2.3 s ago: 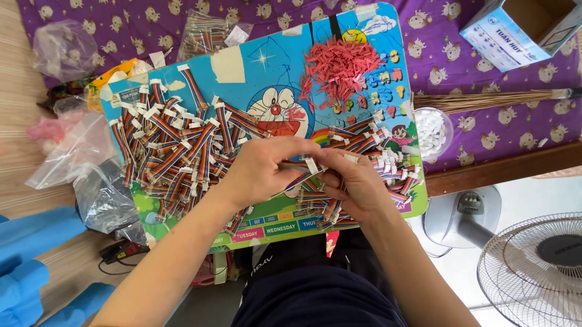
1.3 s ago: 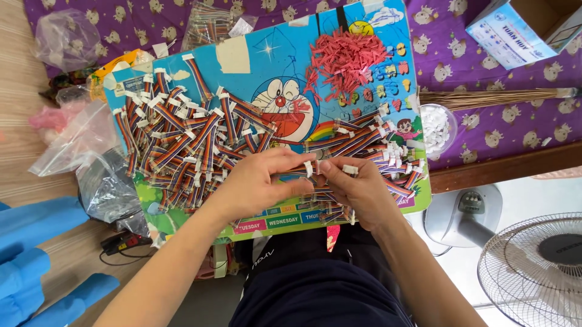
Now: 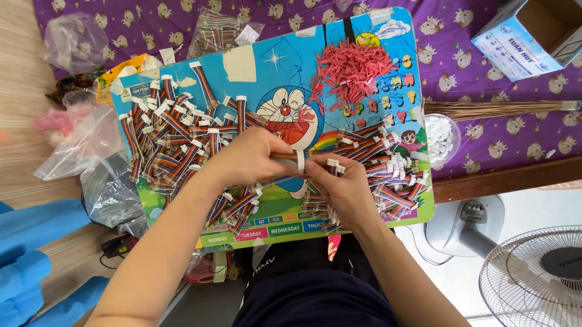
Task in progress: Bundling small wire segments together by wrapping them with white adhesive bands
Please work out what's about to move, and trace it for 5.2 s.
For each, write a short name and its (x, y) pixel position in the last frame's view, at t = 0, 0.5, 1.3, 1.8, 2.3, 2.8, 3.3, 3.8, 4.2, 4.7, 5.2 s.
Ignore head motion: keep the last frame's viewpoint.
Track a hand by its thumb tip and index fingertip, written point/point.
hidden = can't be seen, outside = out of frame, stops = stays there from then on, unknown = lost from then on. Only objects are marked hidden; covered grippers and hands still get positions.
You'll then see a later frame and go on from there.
ribbon cable with wide white connector: (287, 159) (308, 95) (320, 140) (305, 172) (295, 194) (320, 200) (306, 199) (294, 198) (285, 198) (292, 165) (298, 132)
bunch of ribbon cables: (334, 186) (342, 189) (354, 180) (356, 192) (351, 214) (367, 212) (392, 205) (365, 178) (338, 199) (336, 238) (371, 242)
striped ribbon cable: (305, 173) (291, 184) (314, 167) (323, 168) (320, 187) (331, 203) (359, 200) hidden hidden hidden hidden
striped ribbon cable: hidden hidden hidden hidden hidden hidden hidden hidden (296, 184) (288, 211) (325, 207)
left hand: (300, 172)/(303, 167) (302, 104)/(300, 97) (326, 150)/(330, 144) (312, 182)/(321, 166) (309, 194)/(325, 180) (327, 204)/(334, 188) (246, 152)/(228, 150) (207, 147)/(199, 140) (288, 198)/(291, 193) (292, 126)/(292, 129) (294, 140)/(300, 133)
right hand: (306, 163)/(305, 163) (318, 167)/(312, 165) (327, 151)/(325, 151) (322, 172)/(323, 157) (324, 185)/(317, 185) (328, 197)/(324, 189) (371, 171)/(362, 178) (338, 153)/(332, 155) (308, 179)/(305, 177) (318, 206)/(316, 201) (359, 204)/(358, 200)

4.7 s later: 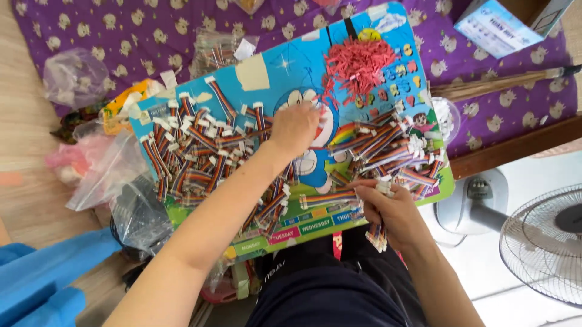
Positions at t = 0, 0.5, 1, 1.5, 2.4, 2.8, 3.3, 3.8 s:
ribbon cable with wide white connector: (329, 154) (331, 122) (340, 225) (337, 221) (321, 224) (332, 215) (305, 184) (289, 164)
bunch of ribbon cables: (380, 216) (415, 214) (378, 229) (394, 218) (378, 199) (383, 212) (408, 195) (394, 186)
striped ribbon cable: (329, 199) (364, 189) (352, 203) (352, 210) (341, 210) (345, 210) (398, 195) hidden
left hand: (313, 122)/(312, 126) (327, 130)/(332, 123) (348, 216)/(357, 211) (347, 224)/(346, 205) (329, 228)/(331, 205) (344, 216)/(339, 199) (294, 169)/(285, 166) (295, 171)/(288, 168)
right hand: (358, 190)/(354, 185) (398, 181)/(395, 178) (358, 194)/(353, 193) (353, 217)/(345, 188) (347, 207)/(342, 203) (346, 209)/(340, 205) (395, 162)/(403, 172) (362, 165)/(355, 156)

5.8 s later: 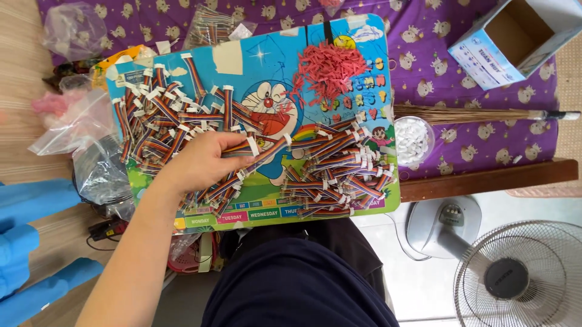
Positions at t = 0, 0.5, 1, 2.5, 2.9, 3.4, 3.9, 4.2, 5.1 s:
ribbon cable with wide white connector: (238, 148) (277, 180) (278, 109) (257, 169) (264, 171) (210, 111) (252, 146) (272, 87) (267, 149)
bunch of ribbon cables: hidden (355, 207) (336, 191) (313, 183) (310, 187) (319, 186) (324, 165) (330, 168) (308, 175)
striped ribbon cable: (269, 153) (300, 195) (284, 180) (278, 162) (276, 176) (286, 175) hidden hidden hidden
striped ribbon cable: hidden hidden hidden hidden hidden hidden (277, 139) (280, 166) (269, 171)
left hand: (250, 162)/(257, 153) (287, 186)/(297, 180) (274, 115)/(279, 108) (276, 172)/(280, 155) (271, 175)/(278, 163) (236, 122)/(223, 120) (254, 155)/(262, 147) (276, 102)/(278, 96) (274, 150)/(285, 136)

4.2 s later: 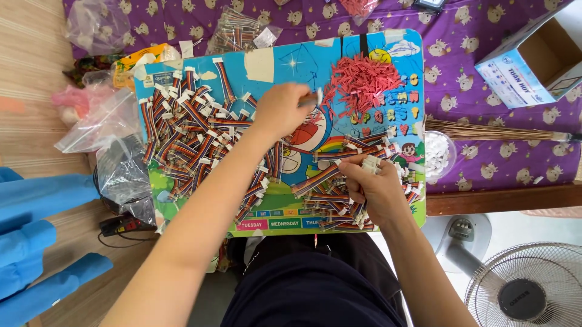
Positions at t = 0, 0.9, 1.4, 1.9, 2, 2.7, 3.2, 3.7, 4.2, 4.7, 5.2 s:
ribbon cable with wide white connector: (309, 98) (309, 164) (303, 175) (301, 177) (304, 180) (290, 140) (280, 112) (299, 118) (316, 123) (308, 164) (304, 184)
bunch of ribbon cables: (367, 185) (348, 193) (356, 199) (358, 199) (355, 200) (354, 198) (339, 189) (409, 191) (369, 168) (361, 199) (362, 203)
striped ribbon cable: (316, 180) (306, 186) (324, 173) (324, 179) (319, 183) (343, 192) hidden hidden hidden hidden hidden
striped ribbon cable: hidden hidden hidden hidden hidden hidden (305, 118) (354, 167) (316, 159) (305, 190) (325, 182)
left hand: (313, 114)/(314, 107) (317, 166)/(330, 153) (309, 178)/(322, 164) (312, 185)/(320, 169) (310, 183)/(319, 171) (259, 113)/(269, 106) (309, 121)/(304, 121) (306, 124)/(309, 121) (314, 138)/(325, 133) (328, 180)/(330, 171) (315, 193)/(323, 177)
right hand: (338, 165)/(340, 160) (328, 156)/(330, 159) (322, 175)/(323, 172) (323, 181)/(322, 176) (320, 185)/(319, 178) (351, 161)/(349, 173) (321, 151)/(319, 146) (371, 174)/(374, 162) (335, 152)/(336, 153) (334, 177)/(330, 176) (327, 188)/(328, 176)

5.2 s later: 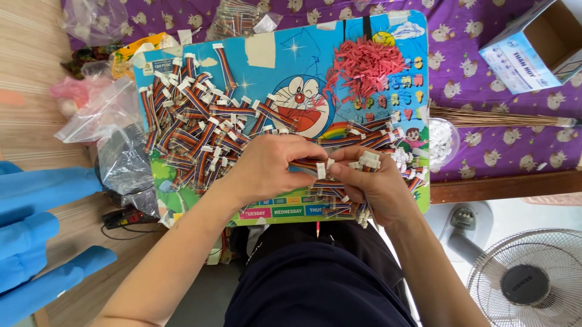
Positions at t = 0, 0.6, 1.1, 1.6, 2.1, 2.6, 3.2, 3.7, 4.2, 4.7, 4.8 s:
ribbon cable with wide white connector: (306, 166) (298, 172) (306, 169) (275, 110) (274, 102) (269, 137) (318, 108) (317, 161) (303, 162) (301, 168) (298, 171)
bunch of ribbon cables: (366, 185) (362, 188) (355, 190) (358, 191) (349, 181) (369, 177) (355, 176) (356, 184) (354, 185) (358, 194) (357, 196)
striped ribbon cable: (327, 165) (325, 168) (318, 176) hidden hidden hidden hidden hidden hidden hidden hidden
striped ribbon cable: hidden hidden hidden hidden hidden (311, 156) (312, 159) (303, 181) (307, 179) (322, 162) (322, 164)
left hand: (317, 175)/(326, 159) (313, 185)/(321, 161) (315, 175)/(320, 162) (270, 115)/(272, 110) (276, 111)/(280, 106) (271, 129)/(288, 125) (313, 116)/(315, 108) (321, 152)/(331, 147) (320, 161)/(329, 145) (308, 169)/(321, 152) (309, 172)/(323, 155)
right hand: (330, 171)/(330, 160) (330, 168)/(326, 167) (319, 173)/(316, 170) (350, 151)/(352, 159) (333, 143)/(325, 144) (342, 156)/(336, 148) (334, 140)/(335, 141) (330, 148)/(326, 150) (330, 154)/(325, 150) (325, 165)/(324, 161) (324, 166)/(323, 165)

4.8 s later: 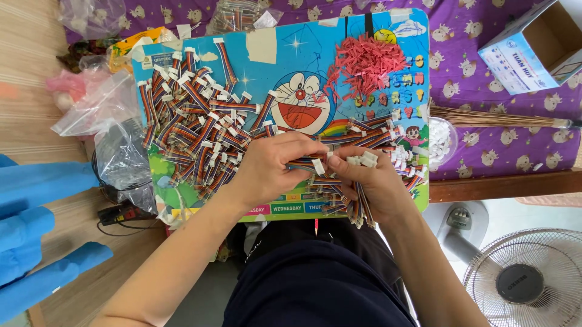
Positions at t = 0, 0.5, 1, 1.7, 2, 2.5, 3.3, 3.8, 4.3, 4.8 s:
ribbon cable with wide white connector: (303, 164) (299, 169) (299, 168) (290, 142) (305, 146) (325, 134) (337, 127) (320, 146) (323, 157) (318, 164)
bunch of ribbon cables: (361, 191) (359, 195) (358, 194) (353, 179) (365, 178) (379, 179) (374, 172) (373, 180) (373, 184) (371, 190)
striped ribbon cable: (326, 158) (322, 169) (321, 174) hidden hidden hidden hidden hidden hidden hidden
striped ribbon cable: hidden hidden hidden (307, 140) (325, 176) (333, 154) (328, 168) (318, 184) (341, 160) (342, 157)
left hand: (314, 166)/(329, 149) (312, 174)/(321, 156) (310, 165)/(314, 151) (307, 154)/(305, 154) (322, 161)/(313, 168) (344, 147)/(333, 152) (341, 138)/(348, 132) (336, 160)/(338, 151) (328, 163)/(340, 145) (327, 168)/(343, 151)
right hand: (329, 160)/(328, 159) (327, 170)/(327, 171) (328, 175)/(328, 175) (333, 151)/(330, 138) (336, 152)/(333, 146) (355, 148)/(351, 146) (344, 147)/(343, 146) (341, 162)/(336, 160) (342, 159)/(340, 156) (342, 163)/(339, 166)

